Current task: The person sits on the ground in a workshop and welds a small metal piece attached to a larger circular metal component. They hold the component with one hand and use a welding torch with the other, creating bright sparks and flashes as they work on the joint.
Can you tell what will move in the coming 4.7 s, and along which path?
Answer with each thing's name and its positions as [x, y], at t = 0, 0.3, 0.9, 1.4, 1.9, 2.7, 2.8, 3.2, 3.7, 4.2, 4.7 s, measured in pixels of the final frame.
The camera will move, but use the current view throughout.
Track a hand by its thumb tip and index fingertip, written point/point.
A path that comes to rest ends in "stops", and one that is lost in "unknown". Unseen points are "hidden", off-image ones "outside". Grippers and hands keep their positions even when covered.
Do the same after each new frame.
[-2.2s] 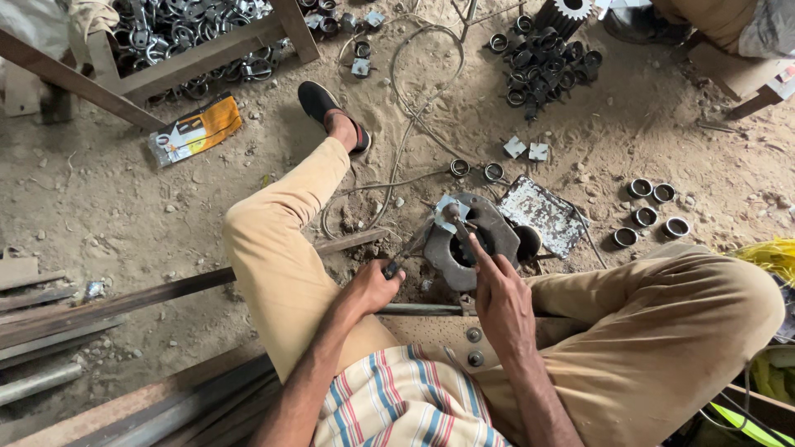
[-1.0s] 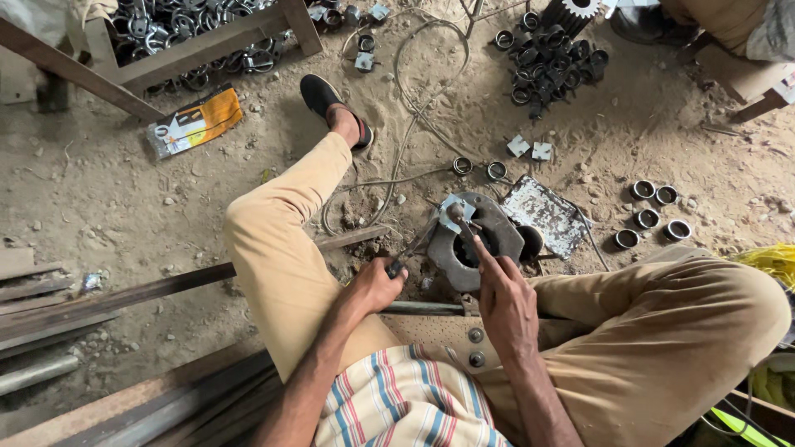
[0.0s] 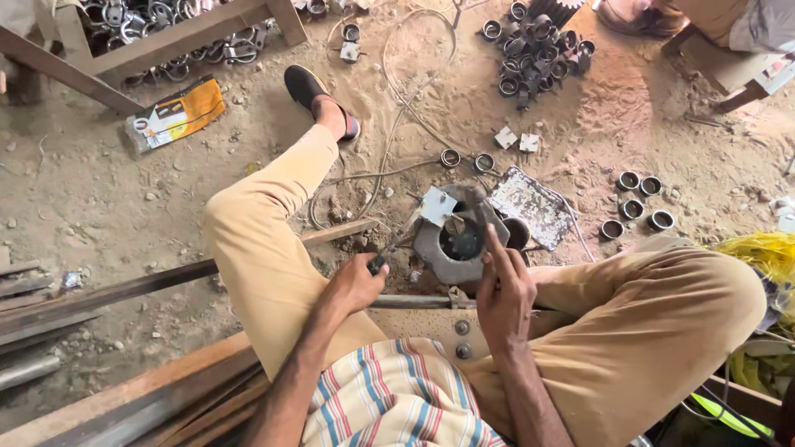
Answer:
small hammer: [482, 215] [485, 215] [476, 231] [485, 221] [481, 220] [468, 230] [467, 232] [476, 230] [492, 211] [479, 208] [504, 203]
long-nose pliers: [390, 247] [387, 250] [396, 248] [391, 237] [378, 224] [382, 219] [383, 219] [393, 209] [379, 250] [397, 247] [399, 246]
square metal plate with ring and pin: [437, 206] [435, 206] [441, 205] [434, 188] [408, 171] [397, 158] [395, 153] [409, 141] [423, 200] [445, 203] [447, 205]
left hand: [386, 265]/[375, 256] [384, 267]/[373, 261] [391, 268]/[382, 261] [392, 259]/[388, 269] [381, 241]/[375, 249] [400, 247]/[391, 260] [402, 246]/[397, 256] [404, 230]/[400, 242] [382, 269]/[374, 263] [399, 276]/[390, 268] [396, 279]/[386, 277]
right hand: [492, 257]/[493, 223] [497, 264]/[504, 232] [489, 263]/[490, 247] [490, 256]/[493, 239] [484, 253]/[489, 229] [481, 266]/[488, 243] [481, 269]/[488, 245] [487, 266]/[492, 246] [496, 250]/[508, 222] [492, 248]/[490, 217] [511, 252]/[519, 224]

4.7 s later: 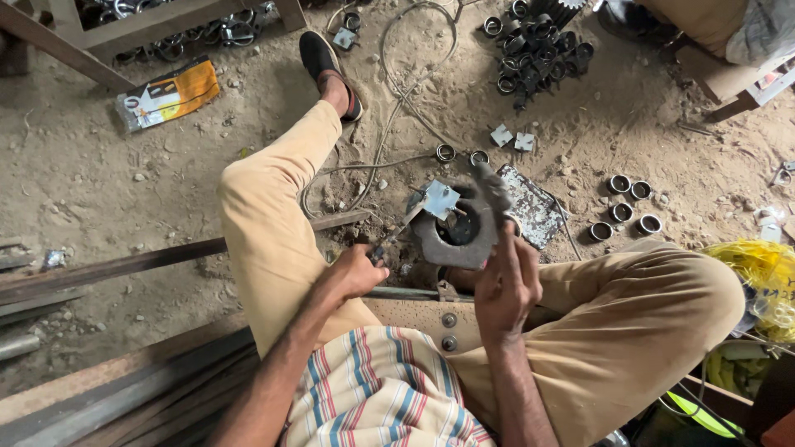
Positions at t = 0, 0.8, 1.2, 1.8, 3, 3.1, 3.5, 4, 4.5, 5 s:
small hammer: [497, 199] [449, 208] [443, 208] [458, 223] [438, 226] [439, 228] [437, 224] [441, 228] [451, 222] [442, 223]
long-nose pliers: [390, 238] [391, 233] [392, 236] [391, 235] [372, 243] stops
square metal plate with ring and pin: [440, 200] [440, 197] [444, 194] [439, 190] [421, 195] stops
left hand: [385, 272]/[377, 269] [387, 267]/[382, 259] [388, 269]/[382, 262] [389, 266]/[383, 246] [371, 272]/[358, 271] [371, 272]/[359, 270] [368, 272]/[355, 271] [374, 273]/[363, 271] [378, 273]/[366, 271] [370, 274]/[359, 273]
right hand: [501, 248]/[510, 220] [466, 247]/[458, 212] [462, 248]/[452, 214] [472, 266]/[470, 228] [460, 264]/[459, 235] [459, 266]/[456, 235] [457, 266]/[457, 234] [457, 263]/[459, 238] [464, 262]/[468, 240] [453, 261]/[458, 241]

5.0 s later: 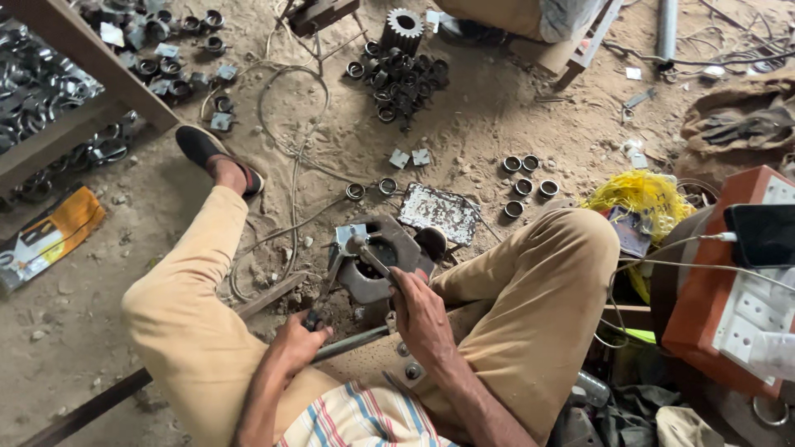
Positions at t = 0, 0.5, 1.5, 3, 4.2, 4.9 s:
small hammer: [371, 258] [367, 264] [386, 260] [402, 244] [388, 252] [387, 250]
long-nose pliers: [322, 299] [317, 301] [338, 288] [335, 287] [340, 292] [343, 290]
left hand: [329, 331]/[317, 335] [326, 332]/[313, 337] [347, 319]/[338, 313] [341, 321]/[334, 317] [347, 312]/[344, 313] [351, 308]/[343, 308]
right hand: [395, 289]/[392, 268] [393, 292]/[387, 269] [412, 280]/[405, 260] [411, 271]/[411, 257] [405, 280]/[402, 262] [403, 278]/[400, 260]

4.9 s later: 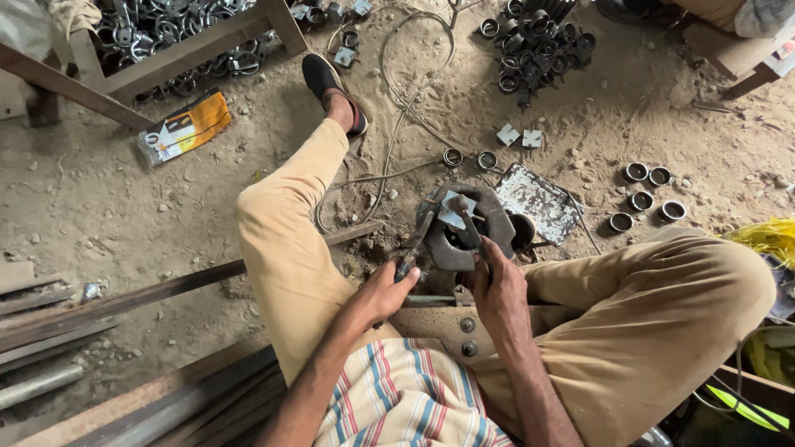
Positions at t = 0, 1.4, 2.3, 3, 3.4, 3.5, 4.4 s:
small hammer: [471, 225] [469, 227] [476, 229] [498, 221] [497, 227] stops
long-nose pliers: [412, 250] [418, 253] [378, 251] [408, 251] [408, 252] [410, 252] [415, 256]
left hand: [416, 269]/[407, 267] [420, 275]/[412, 262] [399, 249]/[393, 254] [416, 245]/[412, 250] [418, 244]/[416, 253] [419, 244]/[418, 253] [423, 246]/[422, 257]
right hand: [478, 257]/[480, 238] [481, 260]/[481, 239] [473, 251]/[482, 259] [495, 253]/[501, 255] [495, 254]/[498, 257] [494, 255]/[500, 252] [498, 257]/[500, 263]

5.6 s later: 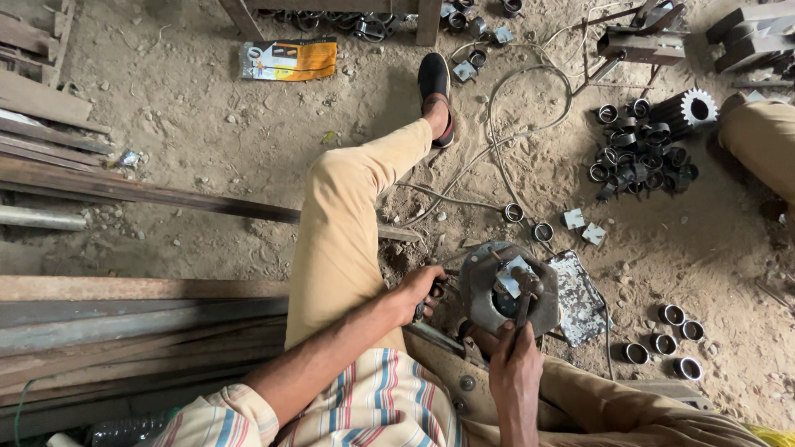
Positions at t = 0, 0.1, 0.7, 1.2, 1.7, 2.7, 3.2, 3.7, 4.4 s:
small hammer: [524, 304] [524, 304] [523, 304] [524, 304] [523, 303] [523, 303] [524, 302] [517, 299] [484, 296]
long-nose pliers: [429, 281] [429, 280] [429, 281] [430, 280] [429, 279] [428, 279] [429, 280] [412, 273] [396, 247]
left hand: [442, 275]/[436, 284] [442, 276]/[437, 284] [442, 276]/[436, 285] [443, 276]/[438, 285] [444, 275]/[438, 284] [444, 274]/[437, 282] [444, 275]/[439, 282] [436, 280]/[436, 288] [403, 259]/[399, 264]
right hand: [510, 324]/[509, 330] [509, 325]/[509, 329] [511, 325]/[507, 329] [510, 324]/[509, 328] [510, 324]/[508, 330] [510, 322]/[509, 328] [512, 323]/[509, 329] [503, 326]/[502, 328] [474, 324]/[478, 325]

